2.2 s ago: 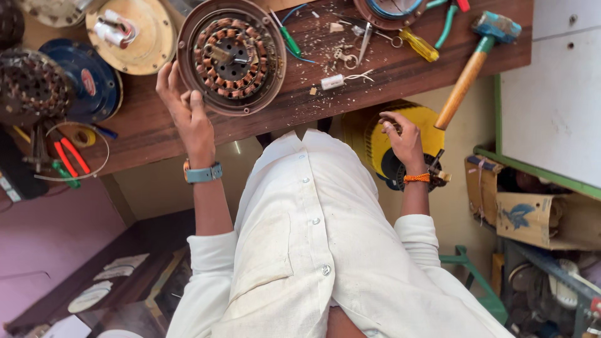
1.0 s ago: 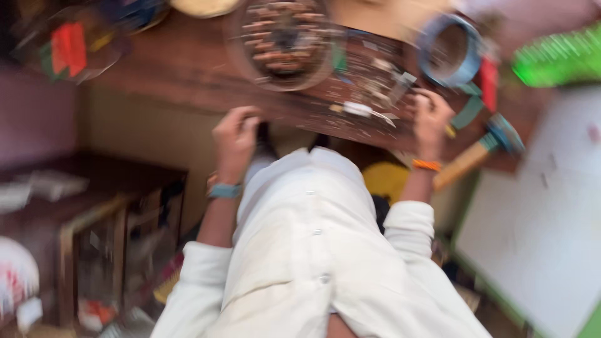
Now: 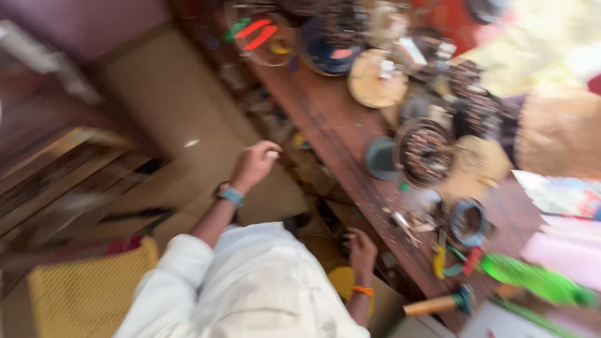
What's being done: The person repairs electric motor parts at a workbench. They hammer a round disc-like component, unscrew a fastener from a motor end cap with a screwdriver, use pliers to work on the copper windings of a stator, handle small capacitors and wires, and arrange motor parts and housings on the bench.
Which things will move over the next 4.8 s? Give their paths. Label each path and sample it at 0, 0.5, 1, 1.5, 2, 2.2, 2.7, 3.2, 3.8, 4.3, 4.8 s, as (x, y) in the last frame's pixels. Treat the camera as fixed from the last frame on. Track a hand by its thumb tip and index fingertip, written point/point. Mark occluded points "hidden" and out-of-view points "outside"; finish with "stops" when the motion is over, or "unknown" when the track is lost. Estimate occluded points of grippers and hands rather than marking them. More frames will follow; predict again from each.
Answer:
red-handled cutting pliers: (257, 33) (257, 33) (264, 29) (268, 23) (259, 1) outside outside (339, 104) (399, 172) (406, 171) (405, 167)
white wire loop: (265, 38) (265, 38) (265, 38) (265, 38) (267, 35) (268, 26) outside outside (333, 16) stops
left hand: (275, 151)/(280, 149) (253, 75)/(257, 75) (268, 39)/(272, 22) (272, 25)/(276, 0) (267, 7)/outside outside outside (334, 83)/(340, 79) (377, 178)/(384, 169) (383, 153)/(391, 151) (385, 158)/(394, 152)
right hand: (352, 229)/(348, 223) (324, 246)/(322, 241) (317, 221)/(314, 217) (302, 215)/(302, 209) (326, 202)/(323, 196) (321, 211)/(318, 207) (319, 186)/(321, 184) (380, 151)/(377, 139) (409, 184)/(407, 172) (410, 192)/(395, 176) (408, 183)/(400, 170)

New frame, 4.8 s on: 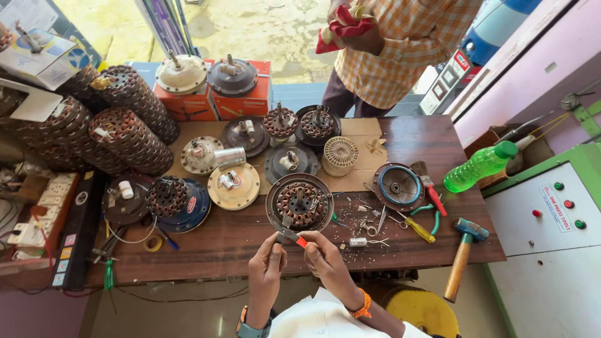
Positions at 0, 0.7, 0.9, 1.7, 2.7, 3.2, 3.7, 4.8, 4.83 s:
red-handled cutting pliers: (295, 238) (318, 234) (320, 229) (348, 253) (329, 242) (334, 234) (327, 239) (325, 248) (325, 248)
left hand: (278, 246)/(282, 232) (292, 253)/(303, 245) (297, 253)/(308, 243) (242, 237)/(246, 232) (280, 258)/(284, 255) (287, 224)/(286, 218) (297, 213)/(297, 200) (296, 222)/(297, 218) (295, 222)/(297, 217)
right hand: (307, 247)/(296, 240) (333, 239)/(323, 225) (325, 251)/(320, 225) (363, 276)/(338, 245) (342, 265)/(327, 235) (341, 239)/(332, 231) (329, 241)/(320, 252) (347, 236)/(341, 232) (346, 233)/(341, 230)

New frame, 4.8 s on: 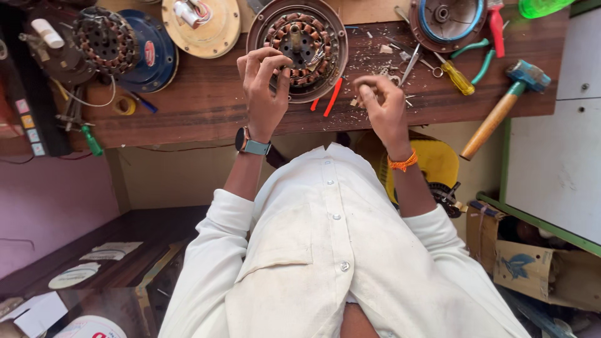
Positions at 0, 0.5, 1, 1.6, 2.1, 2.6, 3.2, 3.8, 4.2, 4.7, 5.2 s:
teal-handled long-nose pliers: (479, 53) (479, 53) (480, 51) (539, 27) (387, 52) (324, 89) (322, 79) (320, 89) (324, 77) (310, 73) (318, 72)
copper-wound stator in round brown housing: (297, 49) (291, 51) (291, 51) (291, 51) (294, 59) (292, 63) (284, 71) (285, 72) (291, 70) (285, 71) (284, 69)
left hand: (288, 70)/(289, 64) (237, 67)/(240, 62) (250, 17)/(251, 4) (247, 73)/(241, 64) (271, 68)/(248, 51) (281, 5)/outside (303, 52)/outside (297, 63)/(301, 6) (294, 65)/(298, 3) (286, 56)/(292, 24) (284, 57)/(293, 48)
right hand: (359, 84)/(352, 78) (469, 108)/(464, 105) (477, 49)/(512, 38) (552, 6)/(545, 10) (421, 49)/(416, 25) (330, 78)/(327, 64) (326, 89)/(336, 81) (325, 110)/(337, 103) (340, 103)/(332, 49) (327, 99)/(321, 52) (327, 91)/(321, 46)

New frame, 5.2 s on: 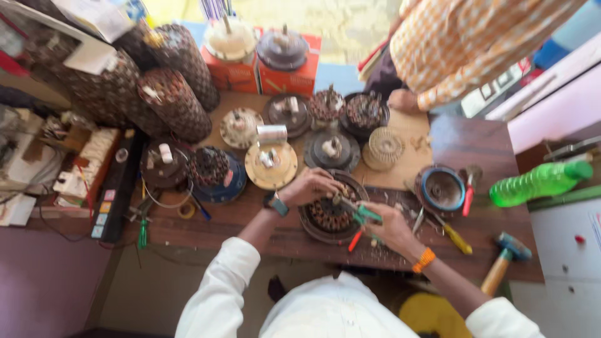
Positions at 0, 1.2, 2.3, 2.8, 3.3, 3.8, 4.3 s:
teal-handled long-nose pliers: (362, 212) (371, 228) (387, 214) (440, 267) (447, 261) (438, 253) (413, 266)
copper-wound stator in round brown housing: (333, 207) (341, 225) (355, 218) (350, 214) (345, 210) stops
left hand: (334, 199)/(342, 195) (342, 215)/(337, 196) (357, 203)/(348, 176) unknown
right hand: (363, 227)/(361, 197) (377, 248)/(372, 244) (399, 229)/(396, 204) (433, 269)/(427, 265) (434, 267)/(428, 262) (417, 275)/(405, 265) (399, 293)/(387, 273)

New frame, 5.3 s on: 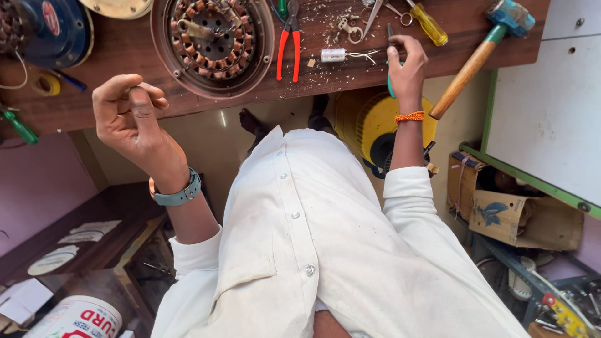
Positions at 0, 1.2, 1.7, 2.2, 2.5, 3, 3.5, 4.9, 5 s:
teal-handled long-nose pliers: (392, 70) (370, 82) stops
small green-handled screwdriver: (282, 8) (258, 59) (237, 50) (209, 30) (236, 10) (220, 39) (217, 24) (232, 36) (219, 33)
copper-wound stator in round brown housing: (212, 38) (212, 38) (210, 37) (215, 45) (220, 46) (212, 50) (216, 47) (204, 36) (204, 36)
left hand: (139, 87)/(136, 83) (174, 63)/(148, 36) (183, 39)/(170, 27) (186, 41)/(175, 21) (192, 39)/(187, 23) (196, 54)/(185, 35) (215, 43)/(199, 22) (219, 30)/(183, 10) (219, 34)/(194, 22)
right hand: (391, 47)/(392, 38) (260, 55)/(248, 37) (231, 57)/(222, 34) (232, 37)/(220, 29) (227, 32)/(217, 23) (232, 38)/(212, 32) (231, 10)/(214, 11) (227, 43)/(223, 36) (230, 32)/(220, 26)

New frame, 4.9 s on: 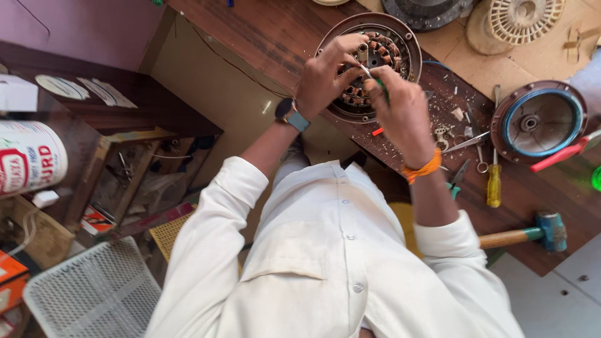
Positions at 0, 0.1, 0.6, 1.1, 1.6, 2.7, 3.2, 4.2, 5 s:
small green-handled screwdriver: (376, 81) (373, 72) (371, 106) (402, 106) (366, 89) (367, 87) (356, 74) (374, 105) (434, 148)
left hand: (367, 67)/(360, 37) (363, 69)/(357, 49) (365, 74)/(351, 78) (350, 76)/(350, 66) (331, 70)/(333, 64) (337, 59)/(339, 44) (328, 57)/(332, 50) (371, 76)/(372, 58) (342, 81)/(343, 64)
right hand: (366, 81)/(368, 74) (377, 77)/(374, 68) (377, 111)/(376, 96) (400, 109)/(398, 103) (368, 86)/(366, 79) (361, 87)/(366, 80) (346, 71)/(358, 68) (370, 90)/(372, 93) (435, 153)/(431, 145)

